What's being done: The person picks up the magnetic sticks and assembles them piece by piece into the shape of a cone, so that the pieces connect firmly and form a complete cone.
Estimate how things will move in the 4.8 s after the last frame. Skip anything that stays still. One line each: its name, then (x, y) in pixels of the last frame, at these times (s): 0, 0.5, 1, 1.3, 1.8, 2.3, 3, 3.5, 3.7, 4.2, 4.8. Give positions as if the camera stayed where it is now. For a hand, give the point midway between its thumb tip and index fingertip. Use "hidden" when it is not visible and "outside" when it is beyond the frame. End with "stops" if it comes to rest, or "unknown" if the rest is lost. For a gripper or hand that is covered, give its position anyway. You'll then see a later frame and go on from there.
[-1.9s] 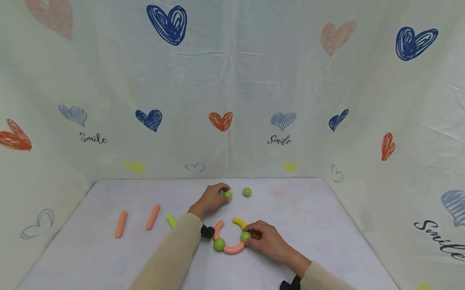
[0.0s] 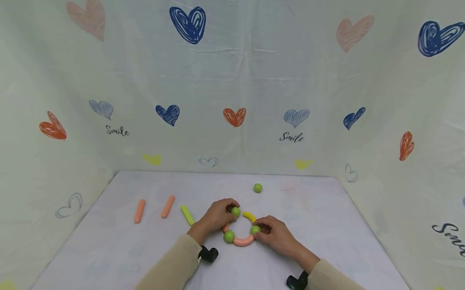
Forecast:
left hand: (236, 216) (236, 216) (236, 217) (237, 217) (237, 217) (238, 216) (237, 216) (237, 215) (237, 215) (234, 213) (213, 210)
right hand: (251, 233) (250, 232) (251, 227) (250, 221) (249, 222) (250, 233) (251, 233) (252, 232) (252, 232) (253, 229) (254, 225)

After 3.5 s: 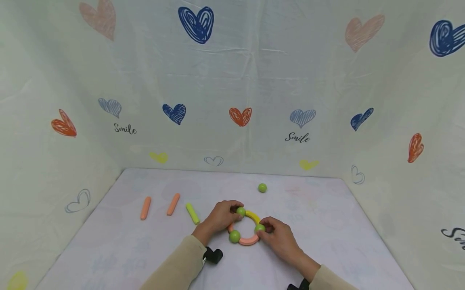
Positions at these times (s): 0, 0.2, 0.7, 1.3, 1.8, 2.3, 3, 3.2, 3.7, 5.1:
green magnetic ball: (241, 212) (241, 212) (240, 211) (238, 211) (238, 211) (238, 211) (238, 211) (238, 211) (238, 211) (232, 211)
lime green straight magnetic stick: (193, 213) (193, 213) (193, 213) (193, 213) (193, 213) (192, 214) (202, 212) (201, 212) (200, 212) (228, 196)
left hand: (241, 214) (241, 214) (238, 212) (217, 209) (195, 211) (195, 215) (194, 213) (195, 214) (195, 217) (225, 202)
right hand: (256, 232) (256, 231) (257, 229) (259, 224) (259, 224) (260, 224) (260, 223) (260, 223) (260, 224) (252, 222)

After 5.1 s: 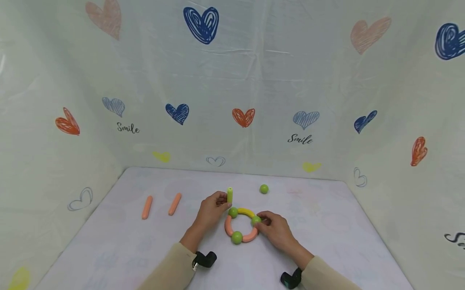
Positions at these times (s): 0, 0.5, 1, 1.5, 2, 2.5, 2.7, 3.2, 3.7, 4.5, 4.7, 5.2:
green magnetic ball: (233, 212) (234, 213) (235, 213) (237, 212) (238, 210) (242, 210) (244, 211) stops
lime green straight magnetic stick: (230, 197) (233, 199) (237, 202) (238, 201) (241, 200) (244, 200) (247, 201) stops
left hand: (227, 202) (231, 205) (234, 208) (234, 209) (233, 227) (230, 231) (228, 228) (226, 225) (201, 207) (172, 204) (173, 205) (177, 208)
right hand: (254, 223) (254, 223) (253, 224) (253, 225) (254, 227) (251, 231) (251, 234) (248, 237) stops

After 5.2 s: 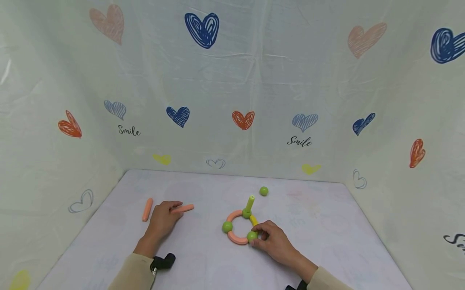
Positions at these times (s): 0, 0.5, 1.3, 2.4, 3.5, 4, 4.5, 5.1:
lime green straight magnetic stick: (250, 204) (250, 204) (250, 204) (255, 205) (256, 208) stops
pink straight magnetic stick: (183, 209) (184, 207) (193, 202) (229, 211) stops
left hand: (177, 210) (177, 210) (189, 206) (227, 214) stops
right hand: (248, 239) (248, 239) (248, 239) (247, 242) (244, 244) (254, 228) (250, 219) (250, 221)

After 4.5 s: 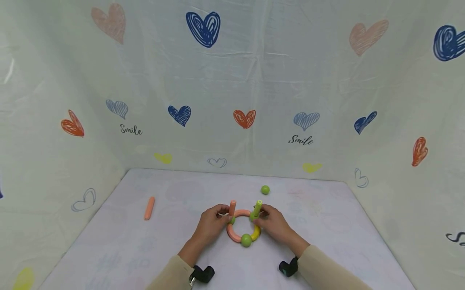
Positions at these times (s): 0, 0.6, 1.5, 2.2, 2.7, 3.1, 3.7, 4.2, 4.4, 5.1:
pink straight magnetic stick: (232, 209) (233, 208) (239, 200) stops
pink straight magnetic stick: (150, 208) (150, 208) hidden (151, 205) (158, 207) (157, 208) (172, 197) (212, 205) (225, 212) (236, 219)
left hand: (230, 215) (227, 214) (156, 199) (145, 208) (150, 207) (150, 210) (167, 201) (210, 209) (223, 215) (235, 223)

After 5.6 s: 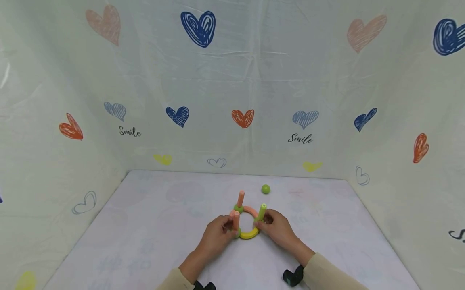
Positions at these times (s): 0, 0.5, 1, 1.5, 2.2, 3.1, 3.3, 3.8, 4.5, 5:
right hand: (256, 224) (255, 228) (255, 229) (255, 229) (255, 229) (266, 212) (269, 198) (266, 186) (264, 189) (264, 190)

